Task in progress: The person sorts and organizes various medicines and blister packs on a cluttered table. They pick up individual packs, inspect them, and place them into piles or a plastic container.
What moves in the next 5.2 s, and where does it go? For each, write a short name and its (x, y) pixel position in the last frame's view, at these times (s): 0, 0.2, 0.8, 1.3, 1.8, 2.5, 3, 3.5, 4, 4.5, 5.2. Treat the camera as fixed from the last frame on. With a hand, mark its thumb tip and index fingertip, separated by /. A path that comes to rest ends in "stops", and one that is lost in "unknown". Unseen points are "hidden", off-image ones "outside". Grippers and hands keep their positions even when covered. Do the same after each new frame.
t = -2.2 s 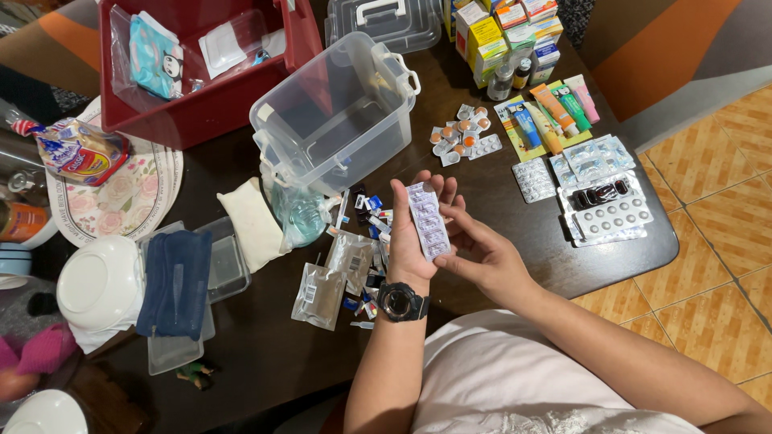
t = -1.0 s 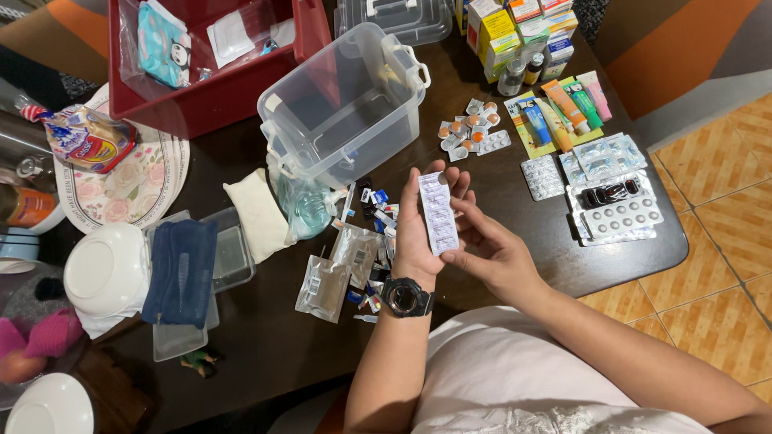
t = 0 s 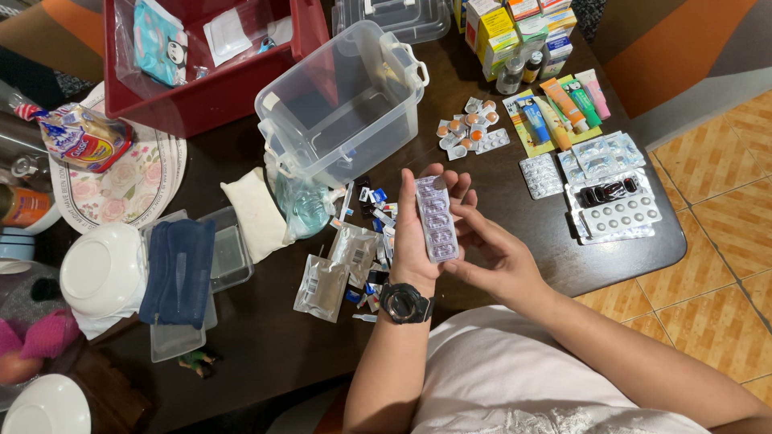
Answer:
dark capsule blister pack with lilac foil back: (437, 219) (440, 222) (442, 226) (444, 220) (460, 209) (434, 210) stops
left hand: (401, 175)/(436, 172) (404, 179)/(438, 176) (406, 184)/(443, 183) (429, 179)/(429, 177) (422, 173)/(459, 164) (399, 180)/(445, 168) (400, 177)/(447, 171) stops
right hand: (448, 271)/(448, 208) (454, 263)/(453, 204) (454, 261)/(453, 213) (455, 245)/(444, 210) (481, 210)/(448, 207) (456, 238)/(434, 225) (452, 244)/(432, 227) stops

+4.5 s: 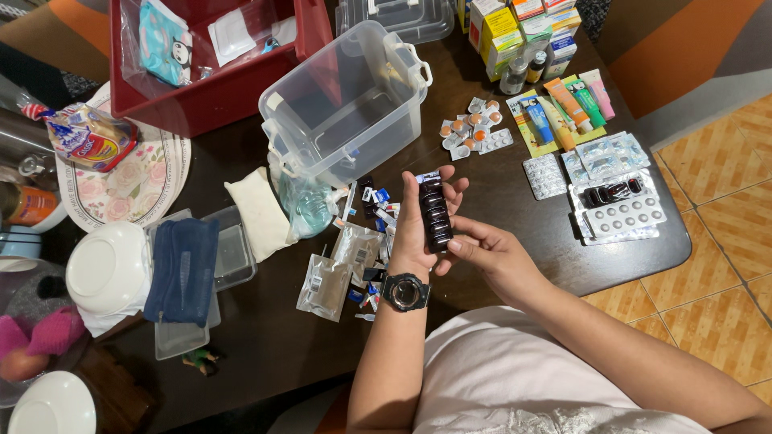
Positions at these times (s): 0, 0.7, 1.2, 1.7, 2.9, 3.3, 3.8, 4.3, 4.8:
dark capsule blister pack with lilac foil back: (434, 213) (434, 213) (436, 211) (521, 205) (622, 175) (607, 177) (589, 172) (645, 179) (645, 182)
left hand: (403, 176)/(449, 174) (403, 175)/(449, 174) (404, 176)/(451, 172) (489, 201)/(486, 184) (471, 198)/(469, 188) (569, 193)/(565, 193) (545, 192)/(544, 194) (587, 205)/(582, 204) (599, 202)/(592, 207)
right hand: (453, 243)/(434, 227) (453, 244)/(435, 225) (456, 242)/(438, 226) (510, 246)/(516, 214) (635, 190)/(622, 163) (617, 200)/(608, 172) (628, 209)/(618, 186) (659, 197)/(665, 172) (642, 211)/(634, 183)

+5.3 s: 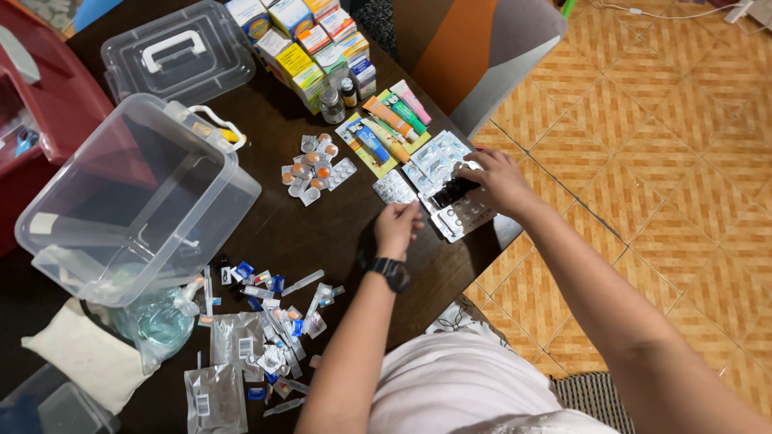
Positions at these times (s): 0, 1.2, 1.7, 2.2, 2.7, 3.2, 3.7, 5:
dark capsule blister pack with lilac foil back: (455, 190) (432, 205) stops
narrow silver blister strip of white pills: hidden hidden hidden hidden hidden hidden (232, 388) (301, 258)
left hand: (416, 204)/(414, 210) (333, 264)/(337, 255) (242, 355)/(233, 342) (239, 371)/(186, 366) (235, 412)/(227, 390) (249, 398)/(239, 393) (236, 366)/(225, 364) (278, 265)/(280, 262)
right hand: (473, 198)/(457, 175) (400, 252)/(389, 238) (346, 289)/(331, 280) (348, 291)/(330, 282) (344, 286)/(327, 278) (345, 291)/(325, 284) (345, 296)/(321, 289) (330, 262)/(317, 239)

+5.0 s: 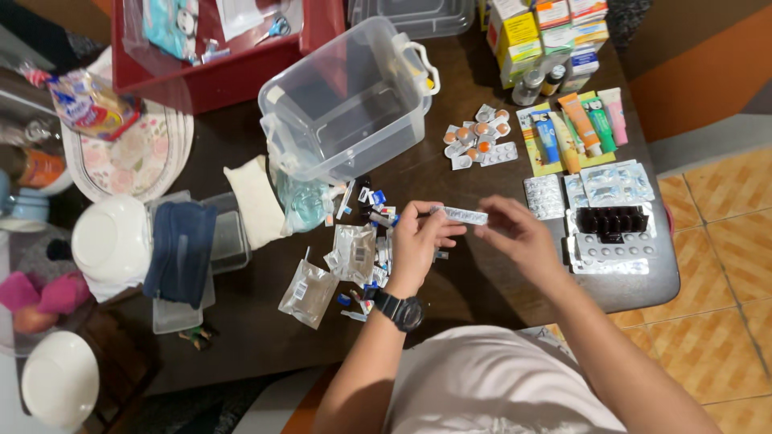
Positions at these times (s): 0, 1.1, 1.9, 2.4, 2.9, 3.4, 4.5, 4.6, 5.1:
narrow silver blister strip of white pills: (460, 216) (469, 229) (472, 225) (466, 249) (471, 246) (484, 204) stops
left hand: (439, 211)/(441, 208) (454, 233)/(480, 205) (459, 232)/(480, 208) (474, 262)/(467, 222) (462, 260)/(460, 223) (470, 203)/(484, 172) (486, 191)/(489, 174) (483, 192)/(488, 176) (465, 186)/(484, 176)
right hand: (481, 232)/(482, 207) (486, 275)/(492, 268) (484, 270)/(490, 254) (504, 248)/(498, 231) (519, 257)/(509, 244) (511, 238)/(506, 217) (491, 241)/(480, 238) (489, 241)/(479, 243) (490, 241)/(480, 248)

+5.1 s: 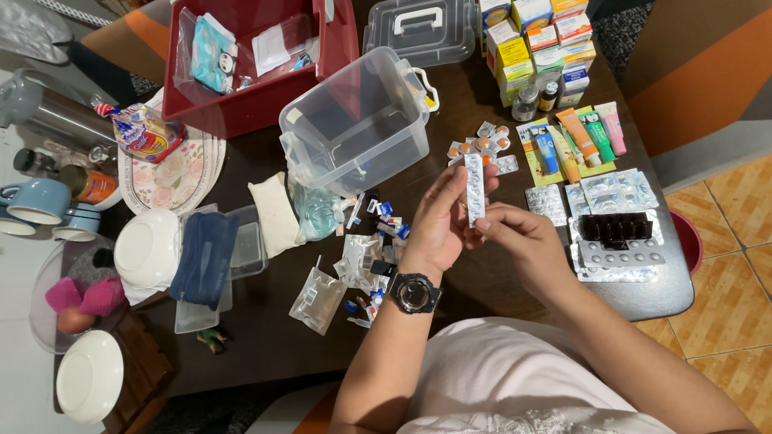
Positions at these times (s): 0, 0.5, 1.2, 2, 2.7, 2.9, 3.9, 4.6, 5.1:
narrow silver blister strip of white pills: (475, 190) (471, 203) (477, 217) (493, 207) (493, 223) (496, 224) (492, 232) (487, 235) (486, 236)
left hand: (456, 174)/(475, 166) (451, 185)/(466, 169) (456, 198)/(479, 177) (479, 242)/(469, 233) (495, 249)/(474, 199) (497, 250)/(479, 201) (490, 256)/(479, 214) (491, 259)/(474, 212) (489, 261)/(472, 214)
right hand: (483, 225)/(475, 234) (485, 241)/(472, 247) (486, 261)/(475, 264) (517, 197)/(506, 174) (517, 225)/(507, 180) (520, 223)/(511, 175) (517, 232)/(513, 192) (511, 235)/(503, 190) (509, 234)/(501, 191)

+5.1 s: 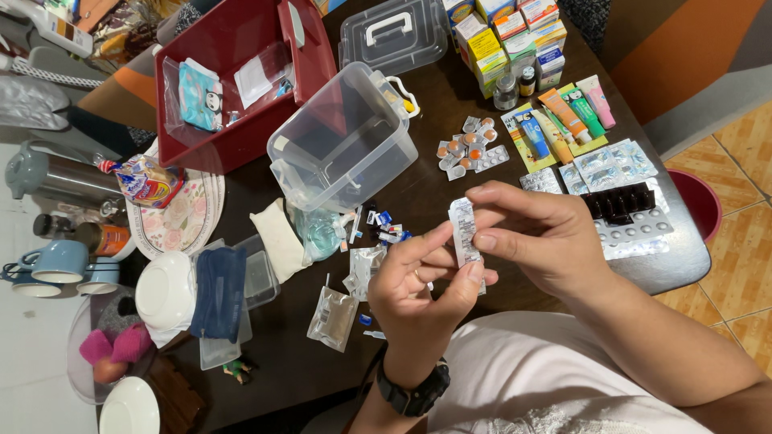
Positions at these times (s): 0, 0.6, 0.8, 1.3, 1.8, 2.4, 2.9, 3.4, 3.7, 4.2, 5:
narrow silver blister strip of white pills: (467, 246) (465, 247) (462, 257) (468, 273) (468, 290) (461, 291) (454, 290) (456, 284) (456, 281) (456, 272) (456, 269)
left hand: (473, 270)/(449, 227) (471, 270)/(448, 231) (456, 259)/(439, 236) (449, 253)/(448, 232) (440, 258)/(444, 253) (434, 258)/(442, 253) (430, 260)/(438, 255) (433, 252)/(445, 243) (437, 246)/(455, 237) (432, 232)/(462, 228) (430, 230)/(460, 227)
right hand: (490, 240)/(475, 198) (489, 244)/(474, 202) (488, 255)/(473, 213) (487, 267)/(469, 221) (487, 285)/(463, 234) (481, 286)/(459, 238) (472, 285)/(452, 247) (473, 277)/(457, 237) (474, 274)/(460, 230) (477, 258)/(463, 215) (476, 254)/(463, 213)

